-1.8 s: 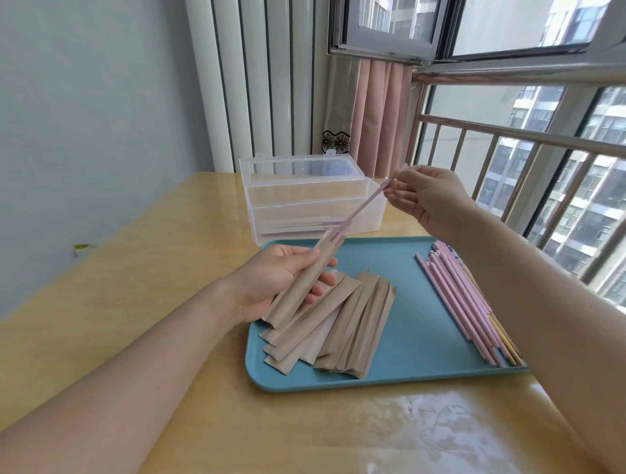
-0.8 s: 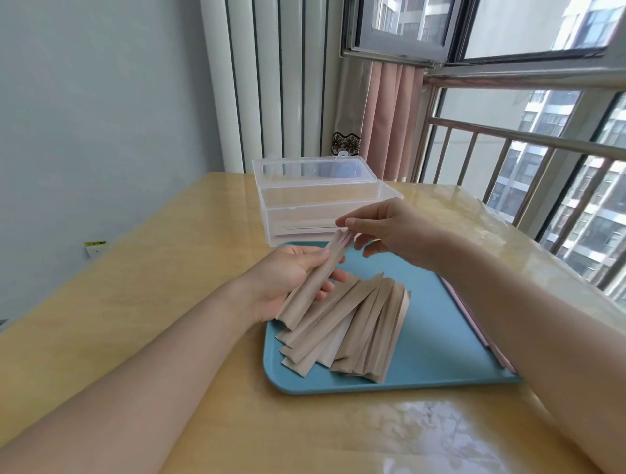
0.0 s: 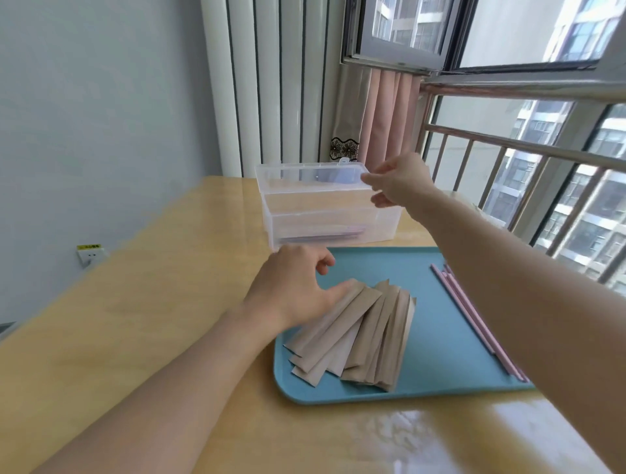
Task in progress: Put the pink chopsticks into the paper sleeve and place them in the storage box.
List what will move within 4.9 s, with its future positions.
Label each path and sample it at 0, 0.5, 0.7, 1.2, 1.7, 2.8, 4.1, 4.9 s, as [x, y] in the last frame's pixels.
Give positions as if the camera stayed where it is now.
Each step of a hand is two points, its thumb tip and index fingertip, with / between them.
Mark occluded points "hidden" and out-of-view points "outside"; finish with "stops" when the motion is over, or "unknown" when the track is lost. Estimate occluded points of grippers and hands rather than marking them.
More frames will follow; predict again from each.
brown paper sleeve: [323, 320] [323, 292] [315, 284] [331, 300] [333, 296] [329, 297] stops
pink chopstick: hidden hidden [473, 331] [431, 285] [392, 207] [361, 251] [335, 281] [336, 289]
pink chopstick: hidden hidden hidden [446, 326] [446, 326] [446, 326] [446, 326] [402, 216]
left hand: [354, 279]/[335, 263] [349, 270]/[340, 277] [337, 253]/[343, 258] [353, 266]/[373, 284] [353, 258]/[375, 276] [354, 264]/[372, 282] [348, 260]/[364, 277] [353, 263]/[368, 279]
right hand: [365, 178]/[374, 180] [440, 284]/[459, 273] [434, 284]/[452, 280] [420, 258]/[424, 266] [405, 192]/[399, 195] [388, 210]/[375, 208] [400, 285]/[421, 286] [427, 181]/[422, 191]

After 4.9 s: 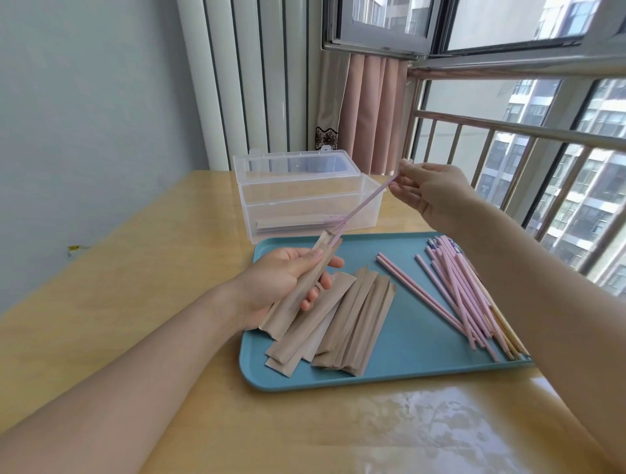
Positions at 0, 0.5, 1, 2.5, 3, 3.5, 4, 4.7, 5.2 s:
brown paper sleeve: [299, 286] [300, 287] [300, 287] [319, 174] [289, 218] stops
pink chopstick: [308, 277] [312, 274] [312, 275] [332, 175] hidden hidden hidden hidden hidden
pink chopstick: [369, 199] [361, 221] [364, 203] [323, 169] hidden hidden hidden hidden hidden
brown paper sleeve: [313, 319] [313, 319] [313, 319] [313, 319] [313, 319] [296, 290] [300, 276] [296, 259] [297, 250]
pink chopstick: [423, 298] [423, 298] [423, 298] [423, 298] [423, 298] [419, 279] [373, 201] [354, 207] [371, 187]
brown paper sleeve: hidden hidden hidden hidden hidden [314, 308] [321, 286] [316, 293] [316, 293]
left hand: [324, 250]/[341, 266] [326, 252]/[344, 268] [326, 253]/[345, 270] [241, 201]/[263, 215] [349, 296]/[308, 284] [325, 278]/[309, 276] [313, 248]/[331, 265] [298, 227]/[324, 246] [310, 235]/[305, 223]
right hand: [400, 164]/[395, 175] [377, 174]/[373, 186] [394, 164]/[389, 173] [378, 154]/[377, 164] [359, 222]/[384, 226] [395, 249]/[406, 250] [379, 167]/[378, 177] [372, 181]/[363, 184] [388, 163]/[384, 164]

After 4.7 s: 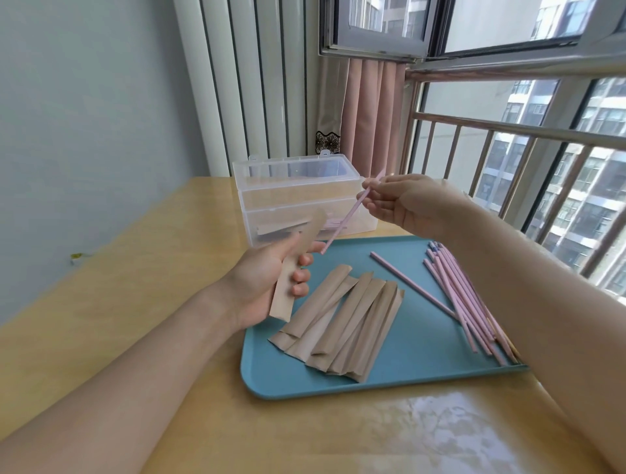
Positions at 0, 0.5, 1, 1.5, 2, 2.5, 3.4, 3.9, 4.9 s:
brown paper sleeve: [296, 265] [297, 256] [297, 275] [295, 279] [295, 282] [295, 287] stops
pink chopstick: [353, 211] [370, 192] [362, 184] [358, 196] [340, 216] [323, 246] [305, 278] [299, 271] [306, 274]
pink chopstick: [417, 288] [417, 288] [417, 288] [417, 288] [417, 288] [417, 288] [417, 288] [417, 288] [346, 206]
left hand: [298, 232]/[324, 251] [309, 240]/[304, 228] [314, 246]/[334, 244] [312, 241]/[334, 249] [312, 243]/[335, 254] [313, 250]/[335, 263] [315, 255]/[338, 268] [312, 251]/[329, 262] [318, 255]/[336, 266]
right hand: [371, 185]/[362, 188] [386, 167]/[382, 168] [385, 161]/[380, 164] [378, 169]/[371, 172] [357, 190]/[352, 195] [350, 205]/[343, 207] [343, 230]/[329, 242] [384, 266]/[403, 268] [362, 180]/[360, 183]

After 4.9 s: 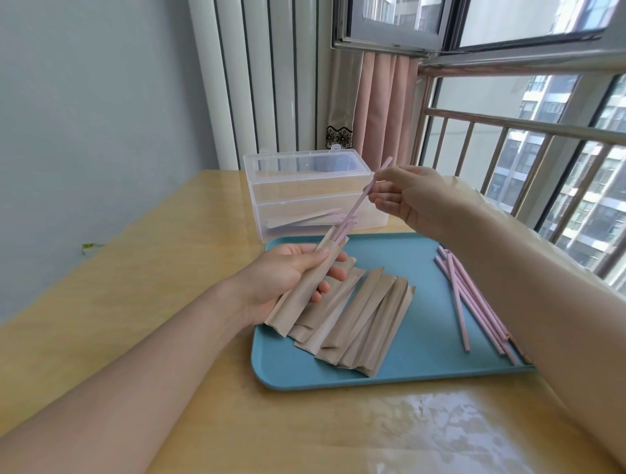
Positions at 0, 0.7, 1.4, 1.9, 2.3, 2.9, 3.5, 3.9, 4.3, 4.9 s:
brown paper sleeve: [304, 282] [302, 282] [292, 290] [296, 262] [312, 170] [301, 216] stops
pink chopstick: [317, 268] [314, 269] [300, 277] [307, 253] [328, 171] hidden hidden hidden hidden hidden
pink chopstick: [361, 199] [336, 225] [300, 276] [304, 252] [321, 166] hidden hidden hidden hidden hidden
brown paper sleeve: [327, 294] [327, 294] [327, 294] [327, 294] [327, 294] [318, 294] [328, 269] [326, 265] stops
pink chopstick: [459, 302] [459, 302] [459, 302] [459, 302] [459, 302] [459, 302] [394, 214] [388, 181] [386, 187] [369, 214]
left hand: [329, 249]/[347, 260] [324, 247]/[342, 257] [316, 235]/[331, 252] [285, 205]/[315, 229] [281, 216]/[287, 228] [339, 277]/[327, 280] [324, 262]/[334, 271] [326, 255]/[347, 263] [323, 251]/[344, 253] [327, 253]/[345, 261]
right hand: [374, 175]/[372, 178] [350, 205]/[353, 187] [327, 214]/[326, 224] [338, 207]/[336, 212] [366, 157]/[367, 161] [436, 275]/[465, 269] [392, 181]/[390, 196] [407, 156]/[400, 170] [405, 159]/[400, 174] [380, 191]/[378, 202]

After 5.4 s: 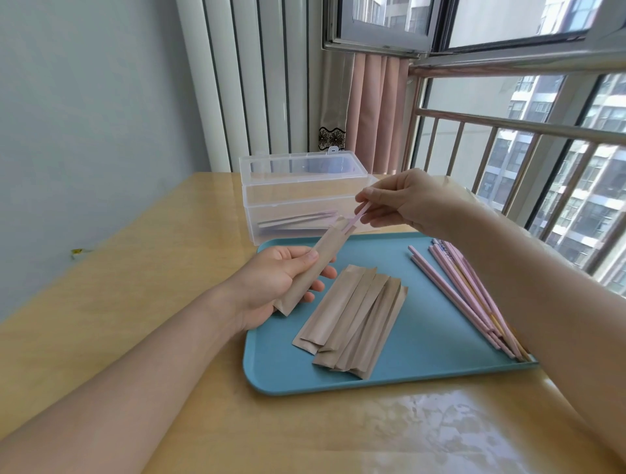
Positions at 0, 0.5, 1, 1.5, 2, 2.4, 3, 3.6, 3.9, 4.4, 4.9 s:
brown paper sleeve: [314, 267] [312, 266] [303, 259] [308, 265] [310, 267] [313, 266] [307, 265] [308, 216] [319, 174] [293, 218] [293, 218]
pink chopstick: [338, 238] [322, 252] [313, 243] [319, 251] [321, 254] [326, 254] [317, 251] [317, 210] [327, 173] hidden hidden
pink chopstick: hidden hidden [454, 298] [402, 210] [379, 186] [363, 204] [322, 241] [319, 208] [330, 171] hidden hidden
brown paper sleeve: [332, 305] [332, 305] [332, 305] [332, 305] [332, 305] [332, 305] [332, 305] [332, 305] [332, 305] [328, 302] [307, 278]
brown paper sleeve: hidden hidden hidden [350, 311] [350, 311] [350, 311] [350, 311] [350, 311] [350, 311] [350, 303] [333, 283]
left hand: [316, 253]/[335, 261] [315, 252]/[333, 259] [306, 244]/[321, 246] [313, 250]/[325, 257] [316, 250]/[327, 257] [318, 252]/[329, 257] [313, 249]/[325, 256] [274, 208]/[292, 219] [280, 226]/[288, 229] [363, 304]/[329, 286] [312, 256]/[312, 270]
right hand: [365, 193]/[359, 202] [348, 207]/[340, 220] [405, 261]/[430, 261] [400, 159]/[398, 176] [406, 146]/[403, 162] [375, 174]/[377, 188] [351, 198]/[345, 202] [364, 189]/[361, 192] [372, 161]/[371, 166] [407, 276]/[431, 270] [406, 256]/[415, 264]

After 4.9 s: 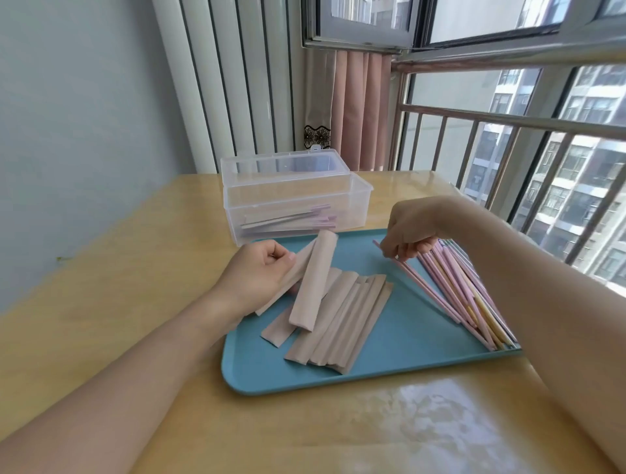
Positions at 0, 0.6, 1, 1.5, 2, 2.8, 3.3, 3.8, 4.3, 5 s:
brown paper sleeve: [288, 277] [289, 262] [291, 264] [296, 255] [292, 260] [290, 262] stops
pink chopstick: [417, 281] [359, 231] [353, 185] [358, 178] [359, 175] [350, 185] [322, 220] [301, 247] [294, 252] [298, 253]
pink chopstick: [448, 307] [448, 307] [448, 307] [448, 307] [448, 307] [448, 307] [448, 307] [448, 307] [448, 307] [362, 196]
brown paper sleeve: [313, 281] [312, 311] stops
left hand: [293, 255]/[293, 269] [295, 244]/[313, 261] [293, 248]/[317, 257] [297, 247]/[316, 254] [298, 249]/[317, 248] [296, 245]/[319, 245] [296, 249]/[316, 256] stops
right hand: [387, 252]/[396, 259] [344, 197]/[346, 202] [371, 164]/[365, 167] [381, 155]/[375, 157] [380, 151]/[376, 154] [371, 165]/[367, 167] [339, 197]/[335, 201] [336, 200]/[330, 205] [370, 225]/[399, 230] [379, 157]/[375, 163]

